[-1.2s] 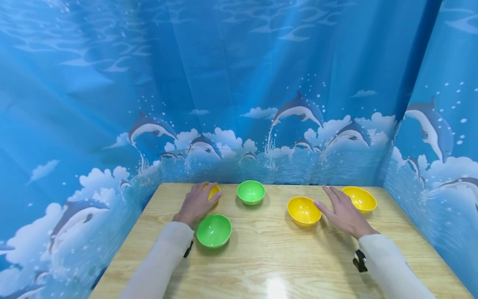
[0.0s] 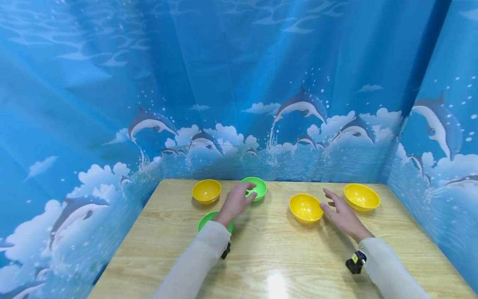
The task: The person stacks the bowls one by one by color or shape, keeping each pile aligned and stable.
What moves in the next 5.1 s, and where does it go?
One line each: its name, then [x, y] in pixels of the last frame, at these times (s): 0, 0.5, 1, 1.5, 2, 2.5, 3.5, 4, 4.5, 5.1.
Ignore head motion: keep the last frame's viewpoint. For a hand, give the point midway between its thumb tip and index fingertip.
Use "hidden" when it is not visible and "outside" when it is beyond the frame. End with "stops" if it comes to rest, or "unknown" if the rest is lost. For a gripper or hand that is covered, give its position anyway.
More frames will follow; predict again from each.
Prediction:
yellow plastic bowl: [306, 208] [306, 208] [306, 208] [306, 208] [306, 208] [306, 210] [303, 222] [305, 229] [307, 235] [308, 240]
left hand: [256, 190] [270, 194] [280, 198] [289, 202] [292, 203] [291, 204] [287, 213] [289, 219] [291, 226] [292, 230]
right hand: [322, 196] [324, 198] [321, 200] [320, 202] [320, 204] [318, 206] [314, 217] [316, 223] [318, 228] [319, 233]

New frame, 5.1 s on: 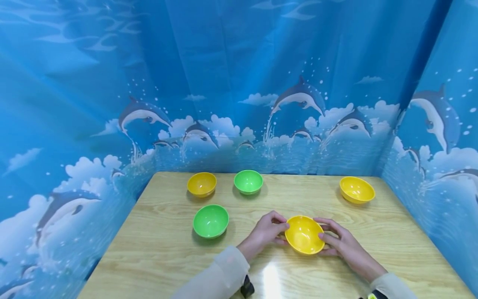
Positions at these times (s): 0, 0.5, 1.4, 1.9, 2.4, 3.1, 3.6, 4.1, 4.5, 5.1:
left hand: [288, 224] [289, 224] [280, 210] [258, 191] [229, 179] [199, 177] [189, 179] [187, 182] stops

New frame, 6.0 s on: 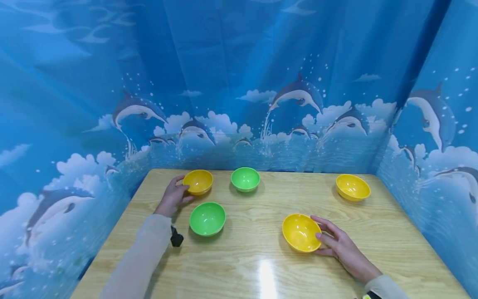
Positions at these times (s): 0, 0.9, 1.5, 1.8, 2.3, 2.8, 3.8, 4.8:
yellow plastic bowl: [198, 182] [200, 180] [209, 180] [213, 180] [220, 183] [230, 185] [248, 194] [266, 205]
left hand: [184, 181] [186, 177] [196, 176] [200, 176] [207, 177] [217, 179] [236, 186] [255, 195]

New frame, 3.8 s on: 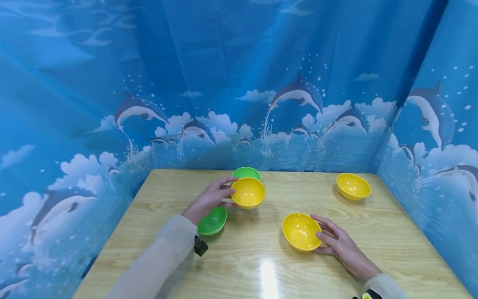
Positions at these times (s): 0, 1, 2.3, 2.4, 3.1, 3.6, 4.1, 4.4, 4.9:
yellow plastic bowl: [302, 232] [302, 232] [304, 236] [304, 237] [304, 243] [304, 246] stops
yellow plastic bowl: [248, 193] [266, 204] [288, 212] [289, 213] [296, 219] [301, 224] [303, 225] stops
left hand: [237, 185] [255, 194] [276, 201] [277, 202] [285, 208] [290, 211] [290, 213] [291, 215] [290, 217]

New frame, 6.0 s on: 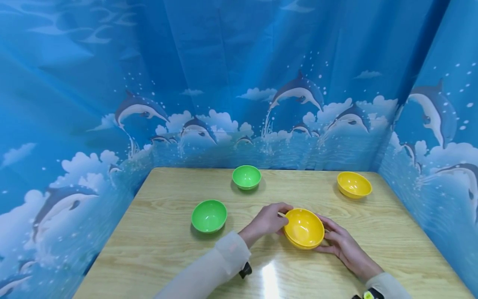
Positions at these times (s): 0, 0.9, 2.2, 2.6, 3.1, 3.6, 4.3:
right hand: [316, 223] [329, 214] [358, 200] [364, 197] [371, 194] [373, 189] [370, 186]

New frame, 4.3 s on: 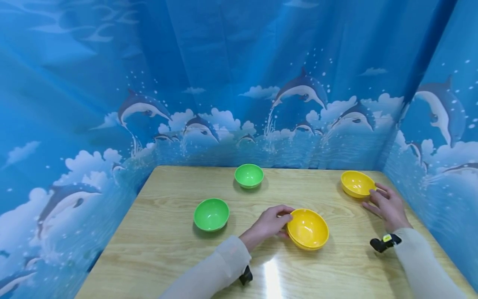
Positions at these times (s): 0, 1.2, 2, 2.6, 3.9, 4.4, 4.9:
yellow plastic bowl: [358, 184] [357, 184] [349, 189] [341, 192] [333, 201] [330, 205] [325, 210]
right hand: [374, 186] [371, 186] [363, 189] [354, 191] [344, 196] [340, 197] [336, 202]

